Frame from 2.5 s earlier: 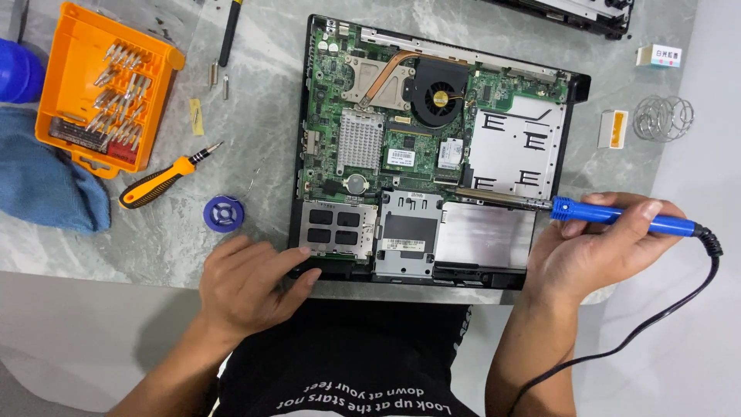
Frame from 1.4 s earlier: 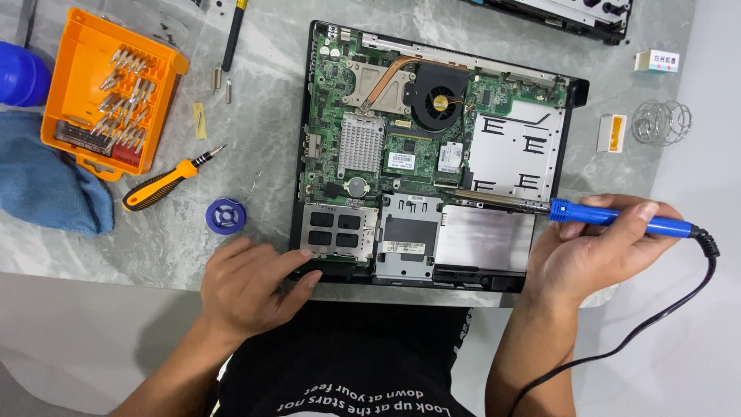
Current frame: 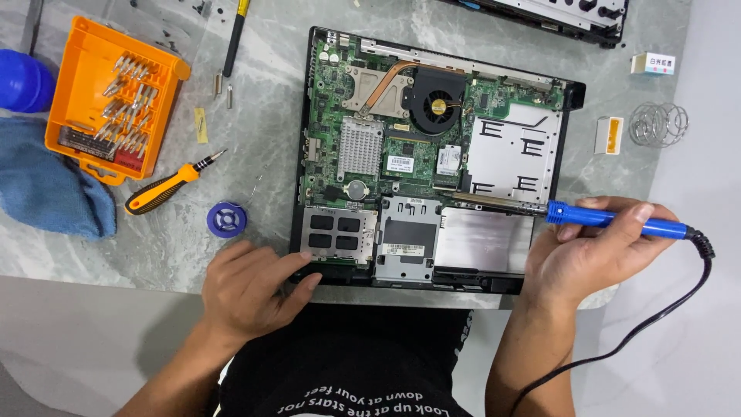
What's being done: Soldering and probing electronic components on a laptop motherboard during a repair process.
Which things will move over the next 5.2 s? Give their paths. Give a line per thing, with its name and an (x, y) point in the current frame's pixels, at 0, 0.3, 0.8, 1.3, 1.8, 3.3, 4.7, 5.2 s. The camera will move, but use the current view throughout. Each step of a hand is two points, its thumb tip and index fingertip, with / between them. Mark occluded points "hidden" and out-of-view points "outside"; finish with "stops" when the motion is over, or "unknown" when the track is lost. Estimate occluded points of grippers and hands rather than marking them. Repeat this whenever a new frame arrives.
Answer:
blue soldering iron: (568, 214) (568, 216) (568, 228) (540, 269) (551, 259) (554, 254) stops
left hand: (318, 273)/(306, 255) (319, 273)/(307, 254) (319, 274)/(307, 256) (320, 274)/(308, 256) (357, 292)/(351, 273) (425, 291)/(430, 239) stops
right hand: (645, 207)/(632, 212) (649, 210)/(637, 212) (652, 226)/(653, 233) (610, 292)/(625, 304) (612, 299)/(642, 276) (631, 265)/(633, 266) (632, 262)/(630, 270) (636, 261)/(638, 265)

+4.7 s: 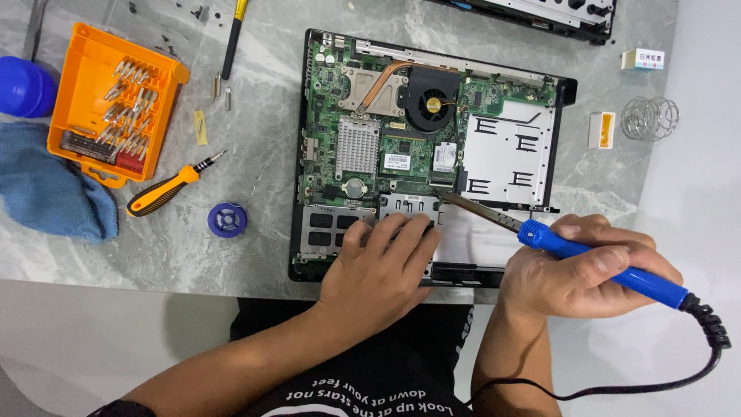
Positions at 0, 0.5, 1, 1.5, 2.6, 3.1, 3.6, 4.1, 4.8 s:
blue soldering iron: (548, 241) (548, 242) (550, 240) (552, 237) (599, 216) (634, 238) (579, 201) (566, 191) (571, 199)
left hand: (427, 286)/(430, 234) (429, 286)/(429, 235) (426, 286)/(430, 234) (427, 285)/(429, 234) (431, 287)/(432, 236) (431, 285)/(434, 237) (428, 286)/(431, 236) (452, 298)/(445, 260) (248, 234)/(216, 209)
right hand: (622, 247)/(621, 256) (626, 246)/(629, 251) (626, 246)/(627, 253) (630, 243)/(638, 241) (676, 225)/(638, 220) (727, 260)/(686, 247) (657, 196)/(627, 198) (643, 175)/(619, 184) (625, 192)/(602, 197)

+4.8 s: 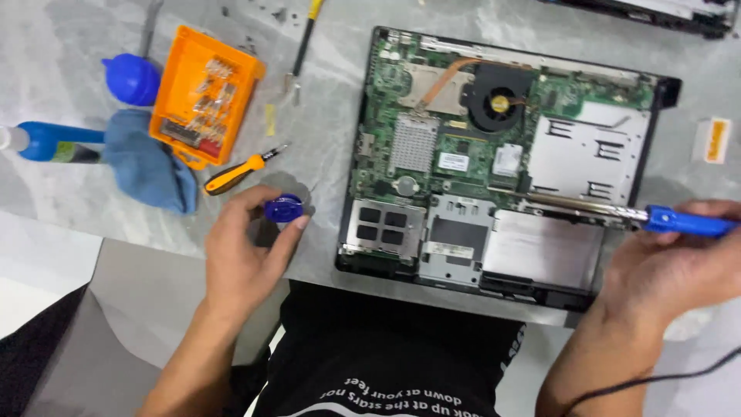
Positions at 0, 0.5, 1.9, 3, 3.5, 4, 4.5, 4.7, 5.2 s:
blue soldering iron: (660, 219) (682, 226) (647, 218) (652, 214) stops
blue solder wire spool: (284, 208) (451, 176) (465, 162) stops
left hand: (301, 221)/(275, 195) (468, 196)/(470, 183) (470, 178)/(479, 153) (474, 180)/(481, 157) stops
right hand: (737, 217)/(704, 221) outside outside/(683, 218) outside/(739, 210) outside/(736, 212) outside/(734, 211) outside/(740, 210) stops

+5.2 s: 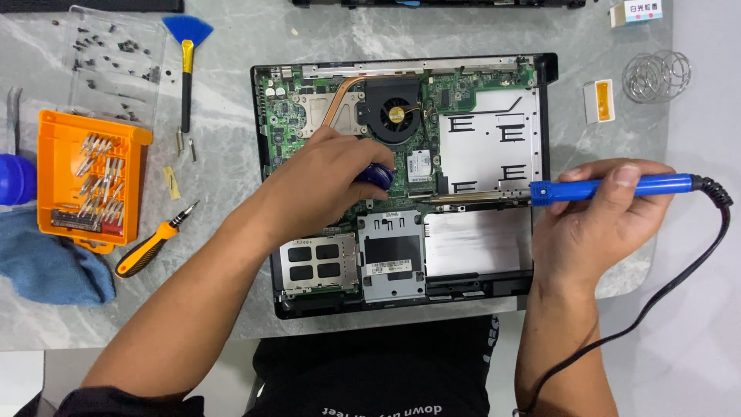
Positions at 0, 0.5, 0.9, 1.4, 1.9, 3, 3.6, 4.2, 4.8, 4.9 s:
right hand: (633, 168)/(620, 175) (631, 165)/(618, 175) (632, 170)/(619, 177) (628, 186)/(627, 194) (629, 189)/(629, 194) (632, 183)/(627, 189) (628, 168)/(619, 177) (639, 169)/(624, 176) stops

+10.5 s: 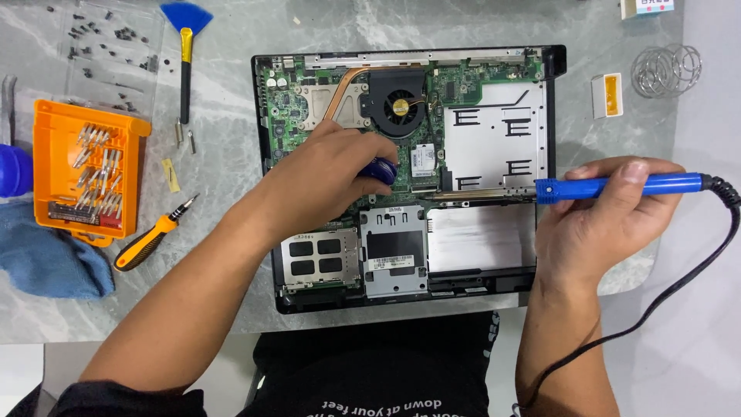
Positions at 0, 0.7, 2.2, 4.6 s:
blue soldering iron: (558, 189) (558, 188) (574, 188) hidden
blue solder wire spool: (381, 171) (380, 171) (352, 146) (365, 127)
left hand: (386, 190)/(388, 170) (388, 190)/(389, 168) (362, 167)/(365, 140) (351, 119)/(366, 132)
right hand: (643, 164)/(627, 172) (642, 163)/(626, 170) (665, 168)/(633, 176) unknown

